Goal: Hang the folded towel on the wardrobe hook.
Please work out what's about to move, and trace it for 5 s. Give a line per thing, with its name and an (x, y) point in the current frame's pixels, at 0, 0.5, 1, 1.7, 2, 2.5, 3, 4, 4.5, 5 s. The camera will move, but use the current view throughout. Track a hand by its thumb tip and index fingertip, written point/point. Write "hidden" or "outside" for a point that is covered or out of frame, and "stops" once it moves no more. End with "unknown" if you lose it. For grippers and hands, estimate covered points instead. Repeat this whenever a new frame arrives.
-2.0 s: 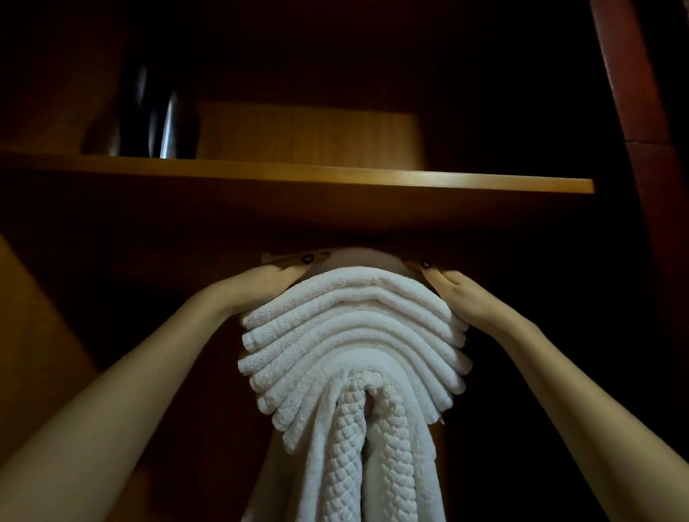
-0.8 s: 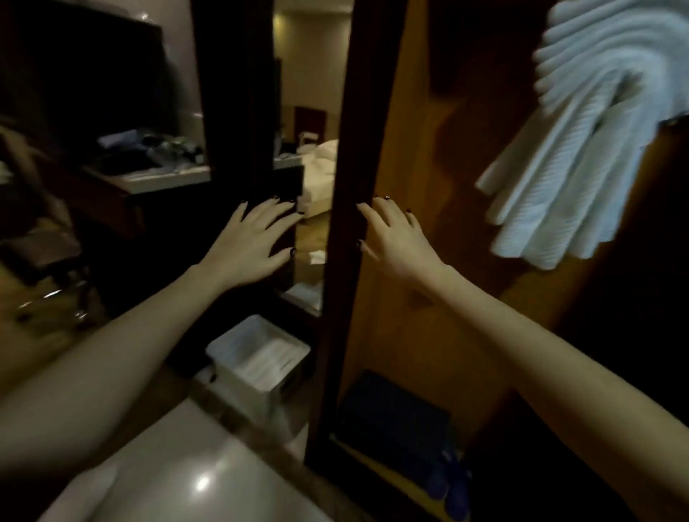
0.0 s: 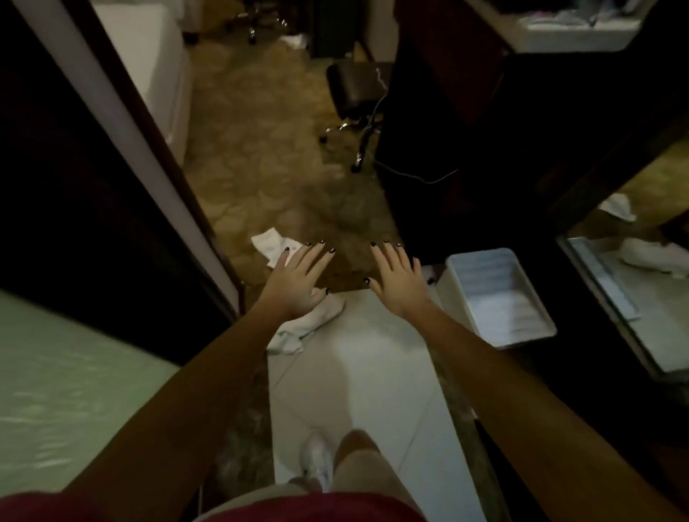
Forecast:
white towel with red flower logo: (318, 315) (318, 315) (318, 315) (312, 313) (311, 302) (317, 220) (364, 156) outside outside outside
left hand: (325, 291)/(327, 253) (303, 288)/(298, 264) (307, 287)/(302, 272) (298, 303)/(298, 297) (298, 296)/(296, 292) (298, 209)/(294, 206) (321, 122)/(323, 134) outside outside outside
right hand: (368, 276)/(376, 243) (334, 274)/(336, 256) (335, 287)/(336, 276) (331, 304)/(334, 305) (328, 295)/(330, 297) (337, 220)/(338, 221) (416, 152)/(416, 154) outside outside outside

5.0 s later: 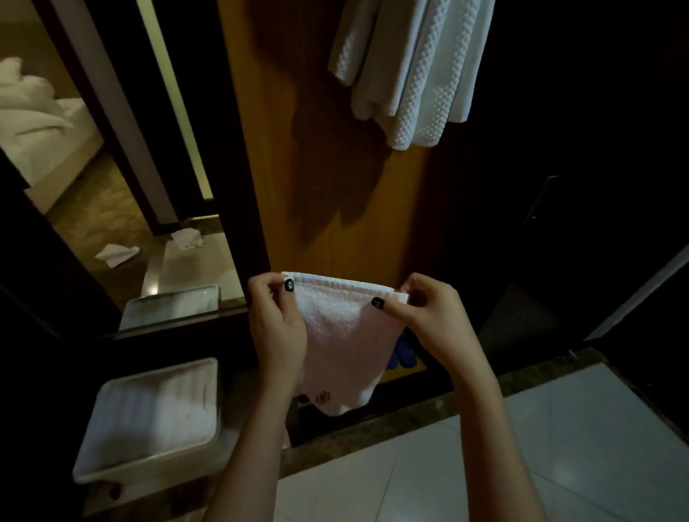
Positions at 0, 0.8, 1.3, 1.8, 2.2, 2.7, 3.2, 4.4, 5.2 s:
white towel with red flower logo: (342, 339) (476, 262) (514, 264) (536, 270) (551, 284) (559, 272) (549, 266) (518, 234) (527, 225)
left hand: (284, 283)/(284, 280) (411, 221)/(424, 208) (450, 233)/(441, 230) (478, 234)/(473, 240) (532, 240)/(510, 246) (544, 248)/(544, 246) (509, 237)/(514, 232) (469, 269)/(464, 268) (479, 277)/(472, 282)
right hand: (376, 294)/(403, 309) (486, 227)/(505, 236) (537, 222)/(533, 232) (545, 224)/(547, 230) (543, 224)/(530, 225) (544, 221)/(542, 235) (569, 229)/(549, 233) (527, 181)/(535, 191) (540, 153)/(531, 152)

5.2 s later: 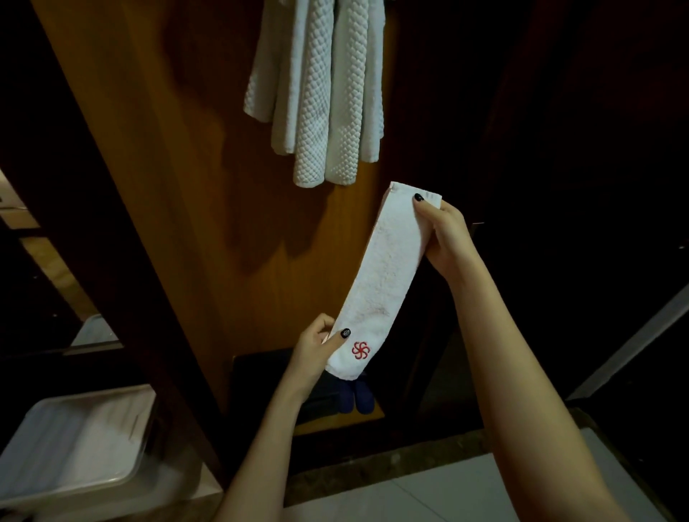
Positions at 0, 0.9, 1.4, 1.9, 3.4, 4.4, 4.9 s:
white towel with red flower logo: (384, 280) (412, 280) (428, 293) (421, 286) (366, 61) outside outside
left hand: (350, 332)/(340, 337) (371, 346)/(359, 353) (408, 356)/(392, 363) (375, 345)/(369, 332) (261, 42)/(250, 37) outside outside
right hand: (411, 201)/(404, 199) (430, 201)/(418, 202) (443, 209)/(431, 212) (454, 216)/(445, 212) (474, 31)/outside outside outside

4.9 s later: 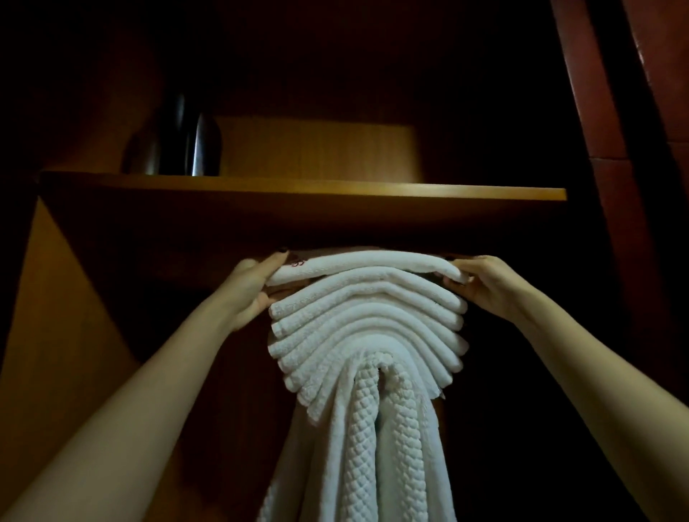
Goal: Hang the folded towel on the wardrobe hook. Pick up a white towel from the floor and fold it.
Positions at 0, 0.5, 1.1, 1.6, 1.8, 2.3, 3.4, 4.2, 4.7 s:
left hand: (286, 251)/(297, 266) (335, 265)/(329, 249) (356, 302)/(344, 257) (134, 399)/(144, 335) outside unknown
right hand: (447, 271)/(437, 275) (422, 256)/(412, 257) (381, 286)/(384, 263) (244, 363)/(242, 307) outside unknown

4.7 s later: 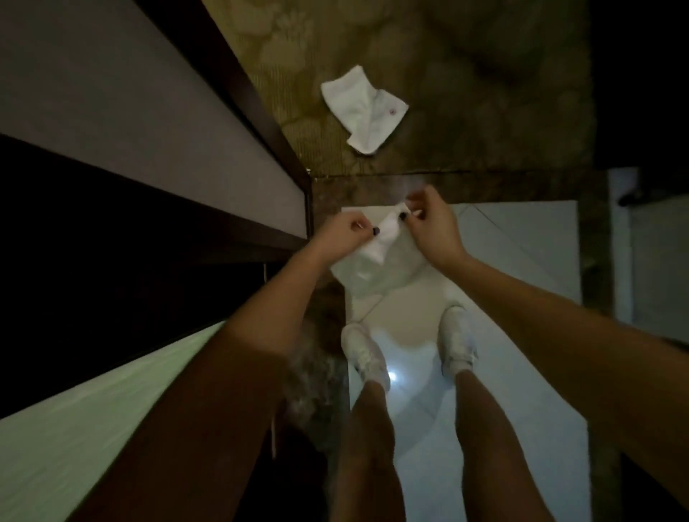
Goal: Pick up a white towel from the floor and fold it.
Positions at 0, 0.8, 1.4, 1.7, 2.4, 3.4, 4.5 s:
white towel with red flower logo: (379, 258) outside hidden hidden hidden hidden hidden

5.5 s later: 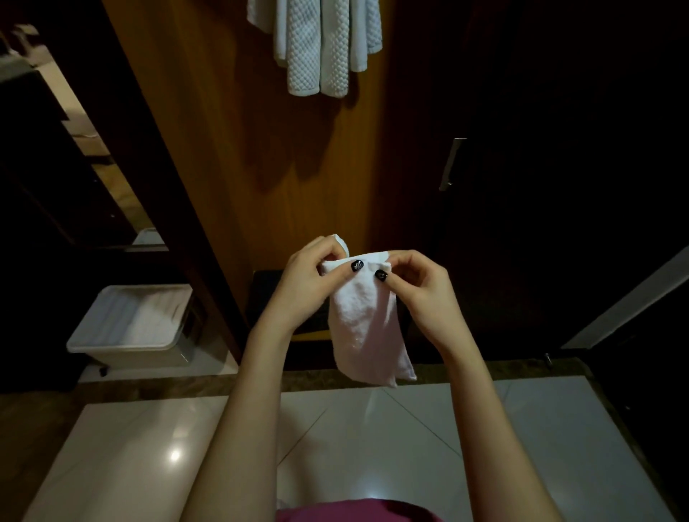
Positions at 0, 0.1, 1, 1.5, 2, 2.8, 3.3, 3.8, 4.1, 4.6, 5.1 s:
white towel with red flower logo: (366, 320) (369, 319) (349, 309) (369, 301) (376, 273) (371, 243) (360, 249) (362, 256) (363, 264) (351, 263) (351, 267)
left hand: (356, 262)/(342, 270) (362, 262)/(350, 270) (353, 263)/(334, 267) (359, 252)/(352, 236) (366, 222)/(381, 201) (362, 197)/(375, 167) (351, 199)/(359, 172) (355, 202)/(358, 175) (356, 212)/(359, 179) (344, 203)/(347, 169) (341, 199)/(333, 159)
right hand: (380, 271)/(379, 268) (382, 267)/(382, 266) (371, 255)/(371, 243) (372, 244)/(374, 254) (415, 216)/(404, 211) (389, 223)/(393, 220) (365, 244)/(372, 241) (388, 226)/(385, 255) (383, 228)/(386, 235) (365, 233)/(359, 236) (362, 233)/(357, 237)

